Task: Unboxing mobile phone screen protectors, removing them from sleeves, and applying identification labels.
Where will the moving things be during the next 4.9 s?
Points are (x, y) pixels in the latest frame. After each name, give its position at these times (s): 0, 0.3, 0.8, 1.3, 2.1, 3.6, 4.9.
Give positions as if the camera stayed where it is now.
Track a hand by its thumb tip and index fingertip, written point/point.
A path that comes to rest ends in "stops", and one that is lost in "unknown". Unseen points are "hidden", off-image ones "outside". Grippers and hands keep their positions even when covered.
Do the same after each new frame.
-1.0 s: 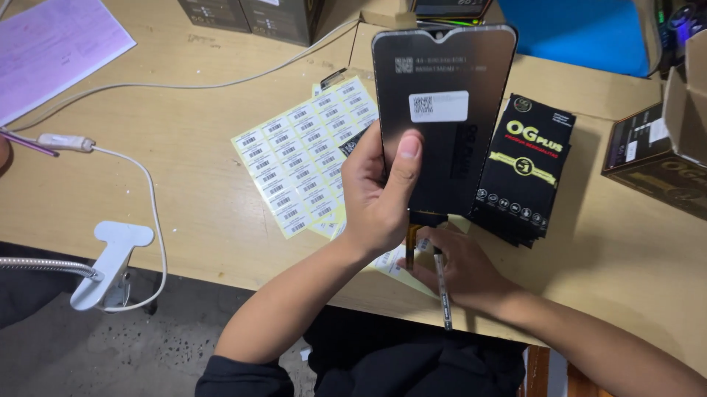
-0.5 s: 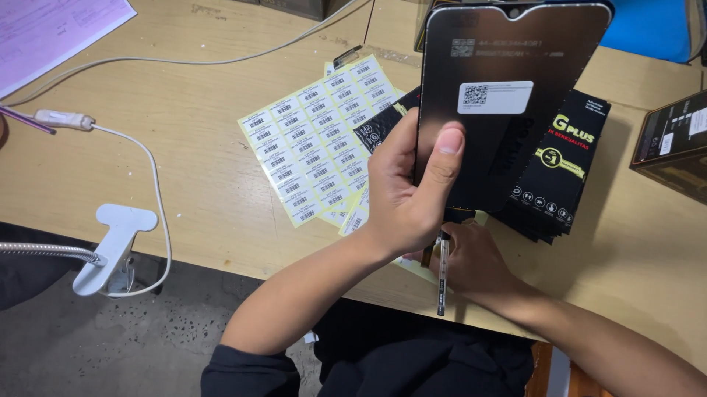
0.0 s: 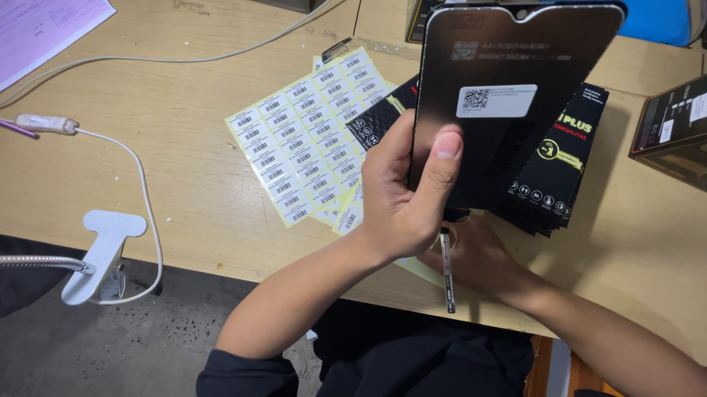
phone screen panel with orange flex cable: (499, 110) (509, 114) (510, 117) (520, 117) (508, 124) (576, 298) (568, 308)
ballpoint pen: (447, 268) (445, 266) (448, 264) (444, 271) (430, 277) (629, 377) (634, 383)
partly used barcode label sheet: (353, 213) (353, 213) (353, 213) (353, 213) (353, 213) (438, 215) (447, 235)
left hand: (450, 137)/(453, 159) (453, 143)/(456, 162) (448, 145)/(454, 166) (464, 147)/(457, 169) (461, 151)/(438, 179) (428, 277)/(418, 235) (473, 283)/(463, 291)
right hand: (404, 239)/(430, 242) (414, 233)/(438, 243) (406, 226)/(430, 224) (431, 231)/(423, 224) (420, 247)/(419, 255) (581, 322)/(569, 326) (581, 326)/(564, 326)

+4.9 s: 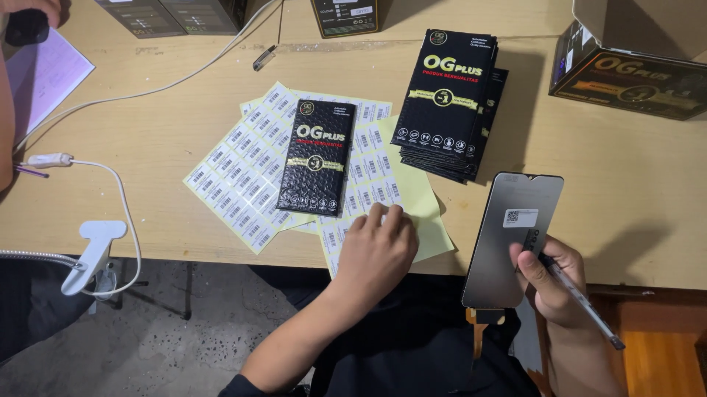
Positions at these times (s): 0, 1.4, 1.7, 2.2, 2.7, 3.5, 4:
phone screen panel with orange flex cable: (511, 240) (479, 245) (479, 248) (480, 246) (479, 245) (462, 248) (435, 236)
ballpoint pen: (581, 300) (552, 302) (544, 306) (547, 307) (547, 307) (536, 298) (556, 280)
partly used barcode label sheet: (376, 187) (376, 203) stops
small white barcode label: hidden (495, 267) (497, 260) (498, 243) (494, 242) (466, 248) (439, 233)
left hand: (404, 226)/(397, 235) (454, 268)/(481, 267) (495, 273)/(481, 268) (487, 242)/(471, 246) (482, 240)/(462, 245) (458, 238)/(436, 255) (428, 229)/(427, 218)
right hand: (523, 254)/(514, 260) (495, 259)/(484, 254) (484, 264)/(488, 272) (488, 262)/(480, 260) (487, 263)/(482, 263) (477, 244)/(500, 274) (544, 234)/(500, 202)

